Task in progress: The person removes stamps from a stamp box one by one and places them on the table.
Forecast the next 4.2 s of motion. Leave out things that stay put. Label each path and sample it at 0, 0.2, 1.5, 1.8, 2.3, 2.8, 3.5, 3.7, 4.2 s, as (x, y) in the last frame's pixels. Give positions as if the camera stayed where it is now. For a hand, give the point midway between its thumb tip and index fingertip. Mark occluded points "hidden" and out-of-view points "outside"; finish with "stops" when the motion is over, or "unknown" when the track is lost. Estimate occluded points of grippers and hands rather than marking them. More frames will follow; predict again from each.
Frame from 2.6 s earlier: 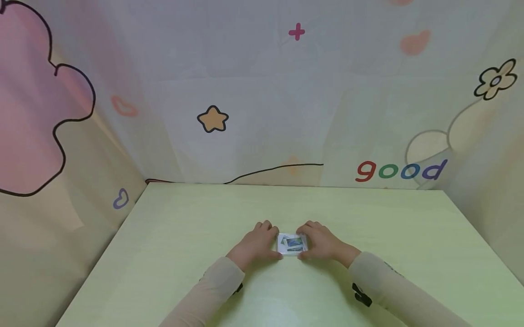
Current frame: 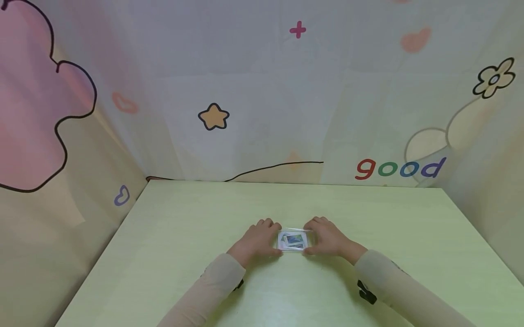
clear plastic box lid: (297, 239) (301, 238) (324, 238) (325, 239) (329, 243) stops
right hand: (304, 236) (306, 236) (328, 237) (328, 237) (333, 240) stops

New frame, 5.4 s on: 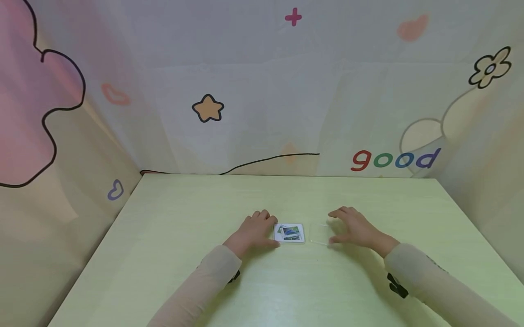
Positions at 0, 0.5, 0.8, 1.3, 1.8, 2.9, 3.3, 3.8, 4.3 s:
right hand: (327, 224) (319, 219) (313, 217) (306, 218) (299, 222) (294, 226) stops

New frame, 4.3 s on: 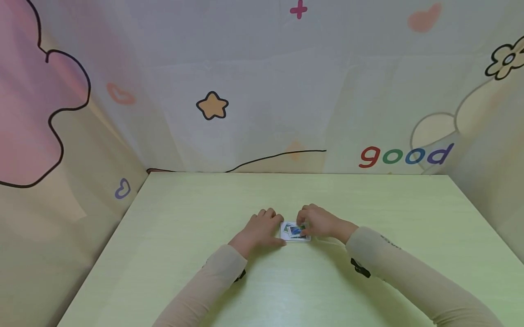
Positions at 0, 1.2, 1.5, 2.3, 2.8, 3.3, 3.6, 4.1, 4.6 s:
blue landscape stamp: (299, 232) (299, 230) (300, 230) (302, 233) (301, 237) (297, 250) (297, 257) stops
right hand: (300, 226) (300, 226) (301, 225) (304, 226) (303, 231) (301, 244) (300, 249) stops

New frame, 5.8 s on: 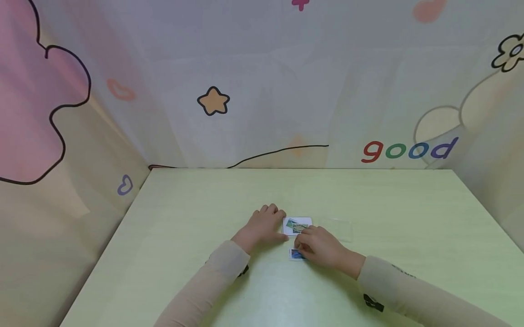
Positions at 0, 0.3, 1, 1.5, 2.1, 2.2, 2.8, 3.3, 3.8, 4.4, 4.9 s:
right hand: (299, 244) (299, 244) (298, 241) (298, 232) (302, 223) stops

